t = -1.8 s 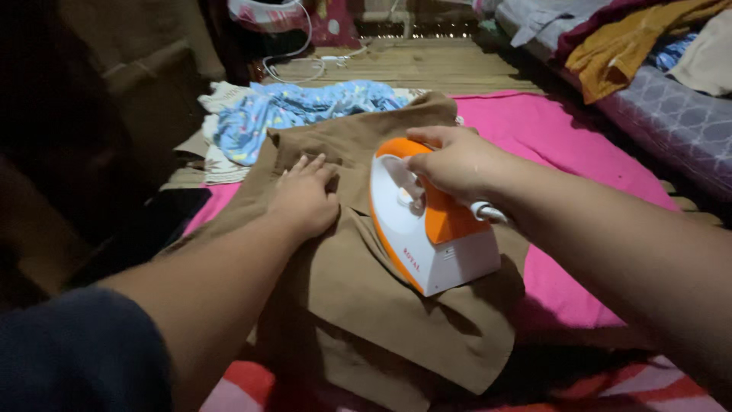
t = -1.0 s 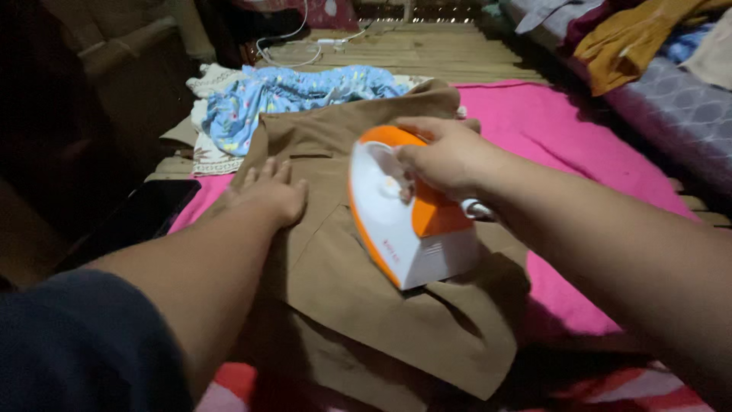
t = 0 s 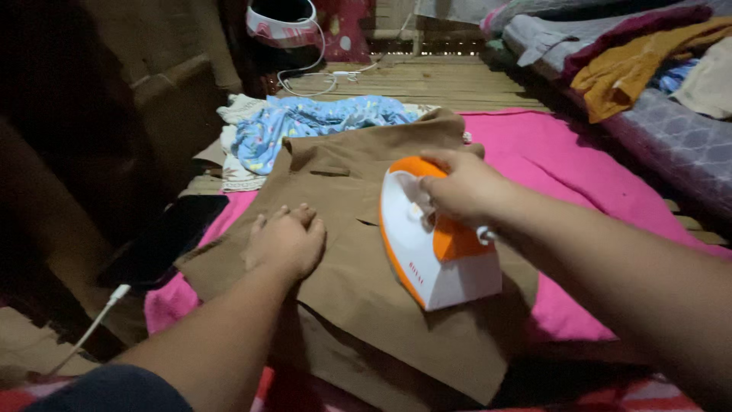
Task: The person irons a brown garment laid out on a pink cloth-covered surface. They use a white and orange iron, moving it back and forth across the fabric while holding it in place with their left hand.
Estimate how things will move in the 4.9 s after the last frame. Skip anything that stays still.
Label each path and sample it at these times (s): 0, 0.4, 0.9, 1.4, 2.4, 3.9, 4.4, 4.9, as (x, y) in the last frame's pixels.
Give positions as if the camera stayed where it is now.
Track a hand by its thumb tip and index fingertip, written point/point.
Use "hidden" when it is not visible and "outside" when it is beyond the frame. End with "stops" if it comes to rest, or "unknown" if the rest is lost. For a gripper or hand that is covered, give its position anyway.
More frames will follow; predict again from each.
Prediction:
white and orange iron: (437, 235) (507, 222) (428, 232) (519, 231) (423, 240) (390, 237) (429, 243) (540, 235)
left hand: (317, 222)/(311, 212) (313, 222)/(310, 211) (311, 221)/(299, 203) stops
right hand: (427, 186)/(422, 159) (504, 170)/(505, 148) (400, 181)/(393, 145) (513, 182)/(513, 157) (405, 192)/(407, 162) (362, 188)/(360, 156) (415, 195)/(410, 166) (529, 184)/(528, 160)

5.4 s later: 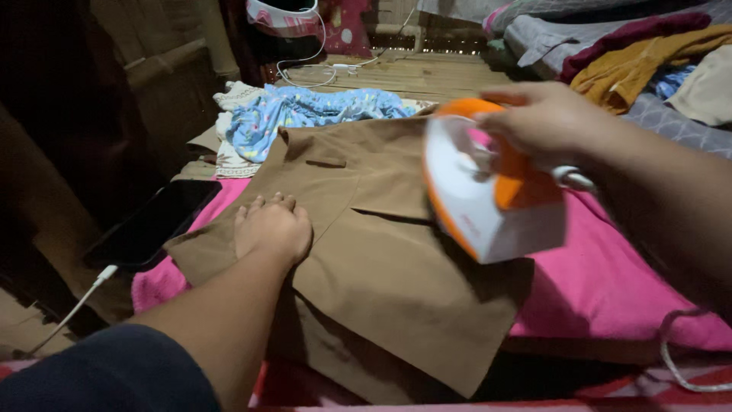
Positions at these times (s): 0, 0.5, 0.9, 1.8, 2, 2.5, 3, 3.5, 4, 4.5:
white and orange iron: (492, 183) (343, 241) (378, 234) (468, 229) (488, 229) (558, 236) (464, 164) (382, 221) (444, 217) (507, 218)
left hand: (296, 211)/(290, 199) (256, 180)/(257, 180) (270, 183)/(259, 180) (288, 211)/(290, 209) (287, 212)/(290, 211) (290, 211)/(288, 210) (289, 211)/(289, 211) (292, 210)/(288, 208) (293, 208)/(282, 199) (292, 210)/(282, 199)
right hand: (482, 124)/(481, 98) (314, 192)/(308, 155) (354, 184)/(348, 155) (459, 179)/(456, 152) (480, 178)/(473, 152) (550, 184)/(548, 161) (469, 99)/(458, 83) (371, 178)/(367, 142) (442, 172)/(440, 144) (506, 171)/(507, 149)

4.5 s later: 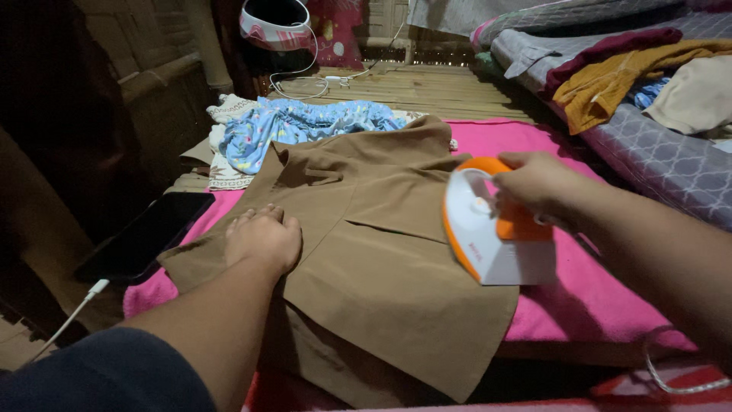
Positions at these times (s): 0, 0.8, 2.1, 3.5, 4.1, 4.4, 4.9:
white and orange iron: (498, 224) (414, 231) (392, 252) (402, 246) (538, 242) (489, 198) (426, 239)
left hand: (288, 218)/(277, 208) (315, 227)/(311, 206) (296, 222)/(293, 214) stops
right hand: (495, 179)/(496, 157) (404, 184)/(401, 155) (382, 207)/(384, 177) (393, 201)/(387, 171) (539, 192)/(536, 172) (495, 150)/(492, 123) (422, 190)/(414, 168)

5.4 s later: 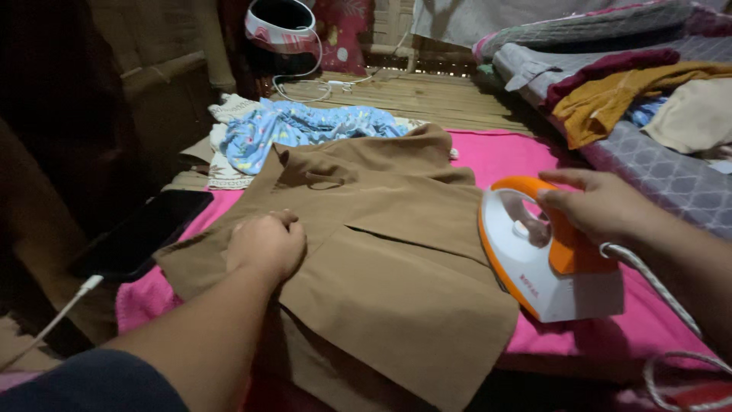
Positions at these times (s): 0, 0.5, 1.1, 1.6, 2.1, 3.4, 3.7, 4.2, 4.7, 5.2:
white and orange iron: (547, 251) (395, 251) (513, 211) (445, 221) (420, 190) (399, 171) (407, 183) (418, 183) (431, 174) (439, 168)
left hand: (295, 226)/(295, 220) (294, 226)/(293, 221) (303, 190)/(291, 192) (305, 139)/(294, 154) (331, 146)/(333, 133) (336, 166)/(328, 153) stops
right hand: (545, 196)/(539, 178) (390, 195)/(385, 173) (508, 154)/(508, 142) (453, 193)/(445, 157) (419, 157)/(418, 134) (392, 140)/(393, 121) (398, 150)/(396, 133) (414, 153)/(423, 127) (418, 140)/(426, 129) (435, 135)/(447, 116)

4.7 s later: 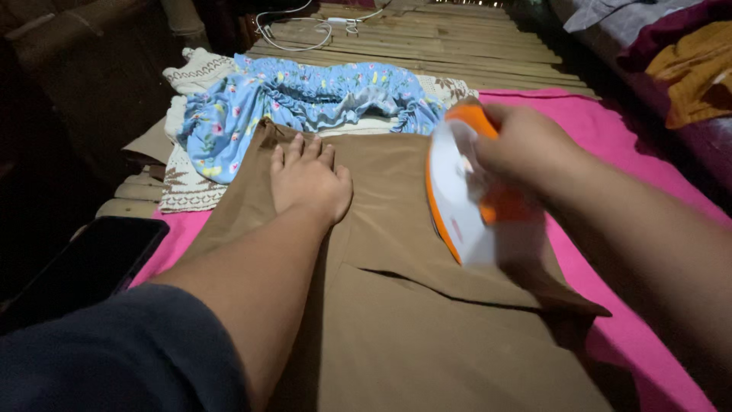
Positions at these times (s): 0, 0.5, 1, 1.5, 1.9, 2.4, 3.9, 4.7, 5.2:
white and orange iron: (483, 191) (490, 175) (501, 177) (475, 195) (424, 181) (426, 192) (437, 208) (443, 214) (428, 217)
left hand: (339, 169)/(328, 146) (339, 168)/(329, 145) (340, 168)/(328, 145) (339, 170)/(327, 145) (325, 163)/(298, 133) (327, 170)/(305, 138) (321, 174)/(302, 147) (315, 169)/(301, 147) (309, 172)/(289, 141)
right hand: (468, 143)/(477, 118) (490, 129)/(507, 94) (495, 131)/(513, 97) (467, 142)/(465, 106) (418, 140)/(422, 107) (416, 146)/(417, 109) (431, 158)/(423, 120) (437, 166)/(432, 130) (408, 184)/(403, 136)

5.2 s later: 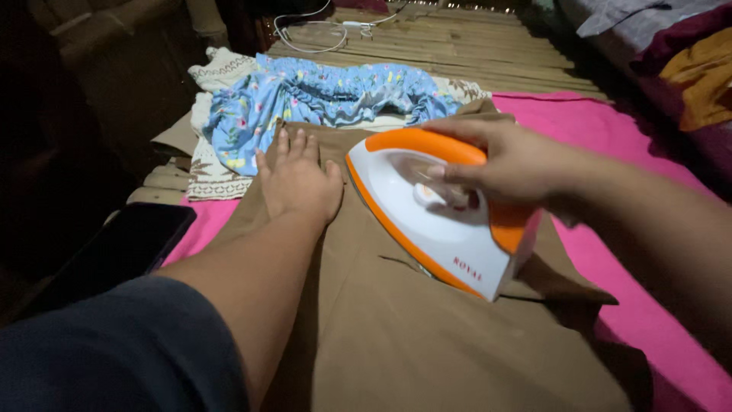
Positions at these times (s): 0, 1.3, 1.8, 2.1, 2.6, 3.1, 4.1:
white and orange iron: (446, 208) (450, 202) (468, 198) (476, 202) (491, 189) (510, 191) (455, 204)
left hand: (328, 166)/(309, 137) (327, 164)/(303, 137) (326, 164)/(302, 138) (326, 163)/(303, 137) (327, 164)/(304, 138) (325, 163)/(303, 138) (304, 154)/(296, 140)
right hand: (429, 175)/(423, 131) (432, 155)/(438, 119) (462, 147)/(460, 118) (467, 152)/(484, 113) (491, 140)/(492, 104) (514, 143)/(525, 113) (455, 176)/(432, 134)

